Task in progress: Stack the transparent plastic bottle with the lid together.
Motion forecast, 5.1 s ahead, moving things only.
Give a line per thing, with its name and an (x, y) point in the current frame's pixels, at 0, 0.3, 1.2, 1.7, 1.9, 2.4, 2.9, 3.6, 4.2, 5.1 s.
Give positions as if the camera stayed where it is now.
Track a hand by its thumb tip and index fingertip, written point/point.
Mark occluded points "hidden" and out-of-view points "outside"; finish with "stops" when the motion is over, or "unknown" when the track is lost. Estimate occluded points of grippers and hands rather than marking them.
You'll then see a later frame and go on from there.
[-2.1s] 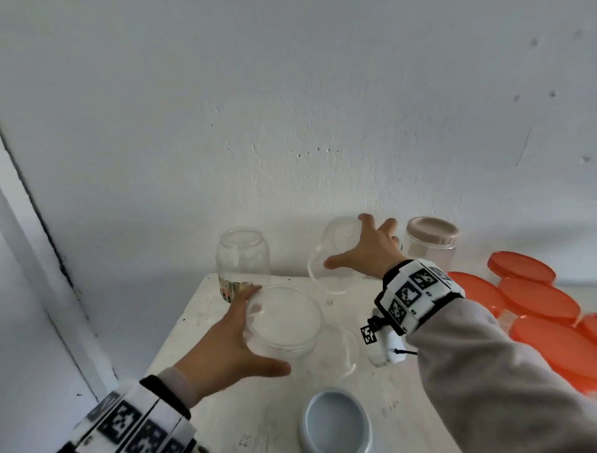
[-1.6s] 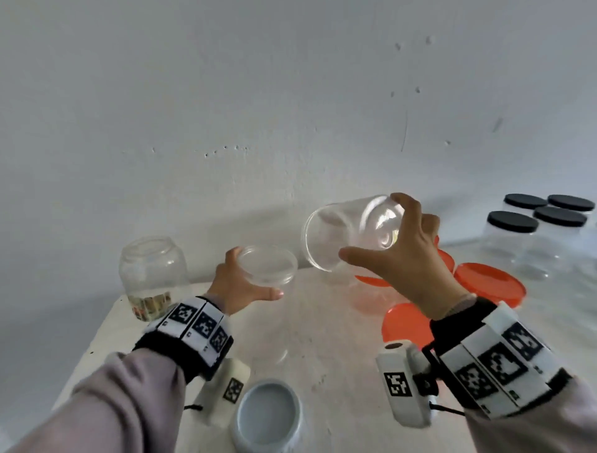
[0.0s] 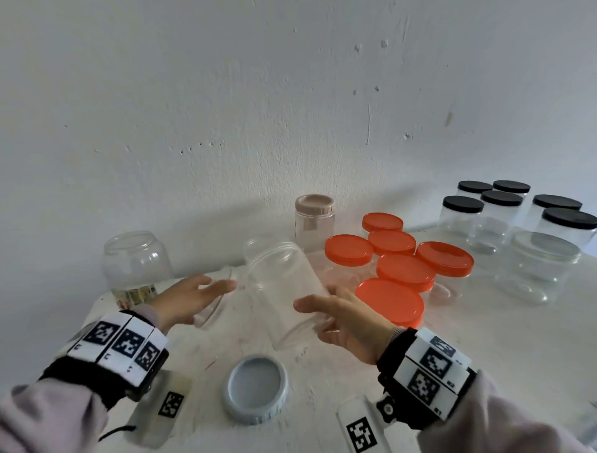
plain clear plastic jar: (286, 293) (294, 299) (306, 323) (305, 326) (302, 327) (301, 332) stops
clear plastic lid: (215, 298) (218, 282) (305, 288) (305, 293) (300, 293) (299, 297) stops
left hand: (238, 281)/(220, 282) (240, 259)/(236, 276) (325, 308)/(300, 258) (328, 316)/(296, 248) (302, 330)/(276, 267) (307, 342)/(284, 283) (303, 343)/(288, 286) (303, 342)/(283, 286) stops
right hand: (293, 307)/(307, 298) (289, 324)/(313, 295) (293, 348)/(313, 290) (297, 349)/(317, 289) (312, 346)/(324, 264) (275, 321)/(276, 267) (266, 317)/(285, 276) (277, 326)/(278, 269) (284, 326)/(267, 274) (284, 331)/(268, 272)

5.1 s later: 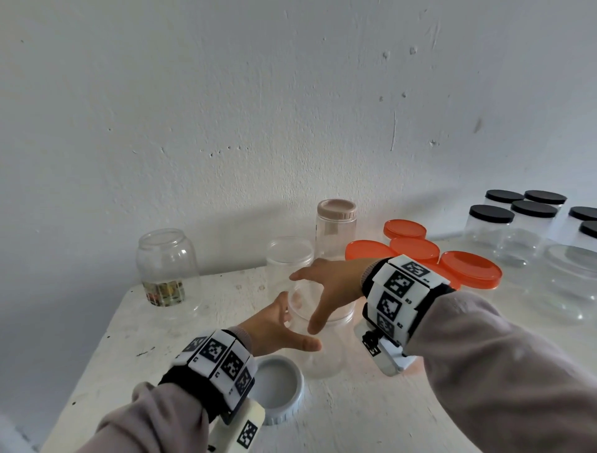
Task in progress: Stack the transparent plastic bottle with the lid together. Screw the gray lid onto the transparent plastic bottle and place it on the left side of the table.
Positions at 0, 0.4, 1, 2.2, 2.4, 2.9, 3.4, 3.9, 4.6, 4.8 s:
plain clear plastic jar: (322, 335) (319, 336) (319, 334) (328, 306) stops
clear plastic lid: (321, 302) (320, 302) (320, 302) (330, 283) stops
gray lid: (275, 389) (275, 389) (276, 388) (132, 365) (112, 357) (106, 354) (107, 322) (132, 254) (214, 262) (233, 272)
clear jar with printed label: (167, 268) (167, 268) (167, 268) (167, 268) (167, 268) (168, 272) (202, 298) (219, 310) (258, 328) (263, 337)
left hand: (322, 343)/(302, 288) (325, 346)/(306, 287) (304, 405)/(290, 335) (159, 383)/(138, 321) (139, 367)/(116, 316) (130, 359)/(107, 314) (124, 318)/(109, 283) (139, 247)/(127, 218) (231, 268)/(208, 227) (258, 281)/(231, 237)
right hand: (305, 332)/(290, 274) (293, 323)/(297, 276) (290, 310)/(306, 273) (226, 278)/(233, 248) (172, 270)/(183, 234) (151, 281)/(173, 241) (197, 302)/(229, 265) (240, 338)/(252, 326) (261, 397)/(264, 317) (260, 373)/(269, 295)

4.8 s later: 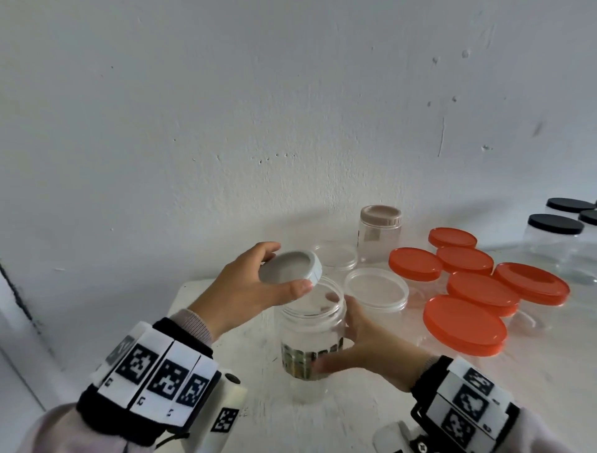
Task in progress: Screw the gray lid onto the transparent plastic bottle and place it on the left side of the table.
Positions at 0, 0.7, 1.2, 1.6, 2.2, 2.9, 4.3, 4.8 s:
gray lid: (291, 271) (315, 292) (309, 296) stops
left hand: (316, 281)/(285, 238) (338, 319)/(311, 250) (322, 351)/(296, 271) (328, 355)/(298, 288) (328, 349)/(299, 284) stops
right hand: (312, 370)/(318, 296) (304, 357)/(320, 297) (328, 352)/(337, 270) (293, 324)/(281, 260) (288, 326)/(276, 273) (302, 325)/(273, 271) (293, 325)/(277, 267) (295, 329)/(278, 270)

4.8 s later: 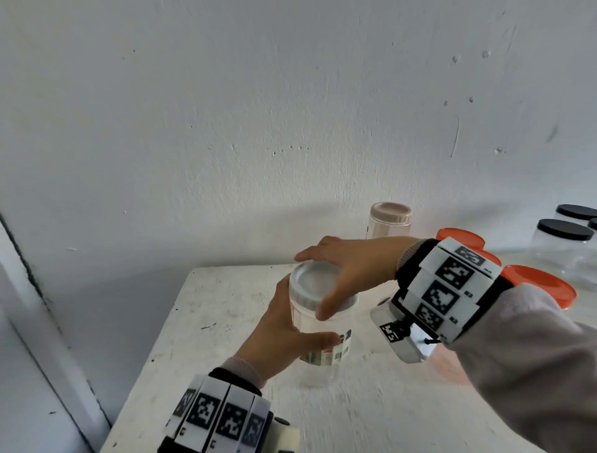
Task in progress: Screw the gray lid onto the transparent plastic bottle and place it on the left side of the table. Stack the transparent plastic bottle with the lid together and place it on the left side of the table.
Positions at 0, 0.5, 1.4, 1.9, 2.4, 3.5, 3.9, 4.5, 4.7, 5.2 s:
small clear jar with clear lid: (344, 260) (344, 260) (344, 260) (344, 260) (344, 260) (344, 260) (344, 260) (344, 260) (346, 260) (339, 247)
plain clear plastic jar: (384, 306) (384, 306) (384, 306) (384, 306) (384, 306) (384, 306) (384, 306) (384, 306) (382, 306) (377, 266)
clear plastic lid: (388, 282) (388, 282) (388, 282) (388, 282) (388, 282) (388, 282) (388, 282) (388, 282) (386, 282) (379, 246)
gray lid: (322, 285) (320, 287) (319, 276) (295, 262) (243, 210) (247, 210) (245, 210) stops
clear jar with printed label: (321, 330) (319, 330) (311, 326) (292, 312) (239, 241) (244, 243) (243, 240) (240, 236) stops
clear jar with pink lid: (389, 224) (389, 224) (391, 227) (387, 217) (311, 193) (280, 237) (281, 232) (279, 228) stops
left hand: (339, 337)/(312, 272) (339, 340)/(308, 274) (355, 286)/(308, 248) (325, 263)/(291, 247) (249, 226)/(243, 202) (246, 221)/(251, 201) (242, 223)/(246, 201) (321, 236)/(322, 208) (348, 258)/(340, 226) (347, 250)/(327, 221)
right hand: (309, 315)/(292, 258) (303, 312)/(296, 257) (373, 217)/(383, 195) (371, 212)/(375, 185) (290, 186)/(310, 163) (265, 217)/(283, 204) (271, 205)/(289, 182) (362, 274)/(366, 248) (370, 300)/(368, 268) (371, 267)/(363, 238)

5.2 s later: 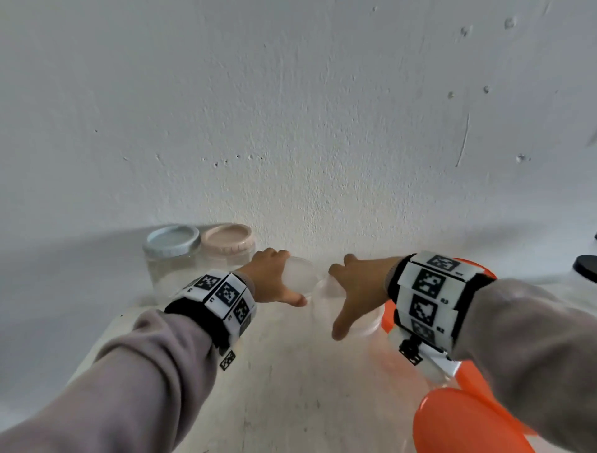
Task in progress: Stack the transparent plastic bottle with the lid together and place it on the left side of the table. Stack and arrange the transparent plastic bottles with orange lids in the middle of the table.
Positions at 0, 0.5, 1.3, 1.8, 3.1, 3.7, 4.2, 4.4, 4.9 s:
small clear jar with clear lid: (298, 294) (298, 278) (291, 281) (287, 278) stops
plain clear plastic jar: (346, 329) (344, 280) (339, 280) (347, 274) stops
clear plastic lid: (348, 304) (345, 261) (339, 258) stops
wide clear jar with clear lid: hidden hidden hidden hidden outside (558, 239) (330, 218) (319, 216) (316, 221)
clear jar with orange lid: (466, 432) (466, 432) (466, 432) (466, 432) outside (378, 394) stops
left hand: (307, 301)/(288, 254) (313, 273)/(285, 243) (302, 275)/(285, 245) (340, 291)/(338, 259) outside/(463, 366) (412, 423)/(351, 318) (402, 414)/(346, 315) stops
right hand: (332, 338)/(331, 282) (331, 283)/(339, 251) (320, 271)/(333, 241) (385, 248)/(377, 220) unknown

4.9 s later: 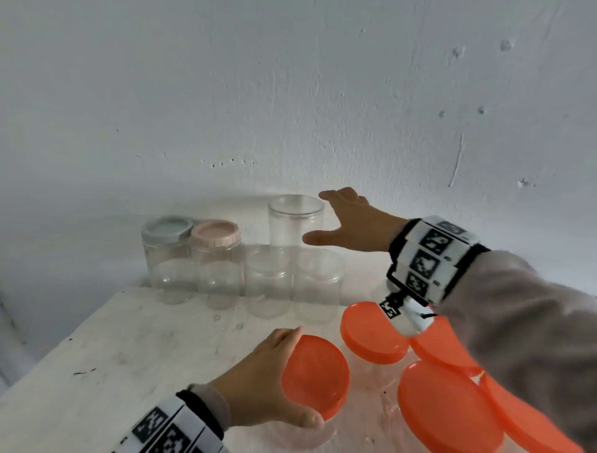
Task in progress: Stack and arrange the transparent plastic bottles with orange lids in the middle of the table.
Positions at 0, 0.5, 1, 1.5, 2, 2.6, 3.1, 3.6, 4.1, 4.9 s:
clear jar with orange lid: (311, 392) (331, 334) (384, 306) (385, 306) (387, 305) (377, 304) (381, 302) (375, 300) (376, 301) (375, 294)
clear jar with orange lid: (532, 425) (532, 425) (532, 425) (530, 424) (475, 266) (458, 275) (467, 267) stops
clear jar with orange lid: (446, 420) (446, 420) (446, 420) (446, 420) (446, 420) (446, 420) (429, 424) (469, 328) (451, 314) (442, 313)
clear jar with orange lid: (443, 353) (443, 353) (443, 353) (443, 353) (443, 353) (443, 353) (443, 353) (443, 353) (443, 353) (451, 373)
left hand: (328, 419)/(304, 317) (354, 363)/(324, 264) (413, 313)/(371, 238) (415, 313)/(363, 242) (413, 324)/(350, 245) (395, 372)/(345, 289) (399, 361)/(355, 297) (392, 360)/(350, 300) (392, 364)/(349, 300) (398, 349)/(352, 299)
right hand: (304, 239)/(323, 194) outside/(438, 359) outside/(445, 354) outside/(526, 348) (463, 269)/(497, 230) (444, 278)/(468, 232) outside/(411, 355) (476, 350)/(473, 269) (445, 318)/(471, 258) (452, 377)/(458, 325)

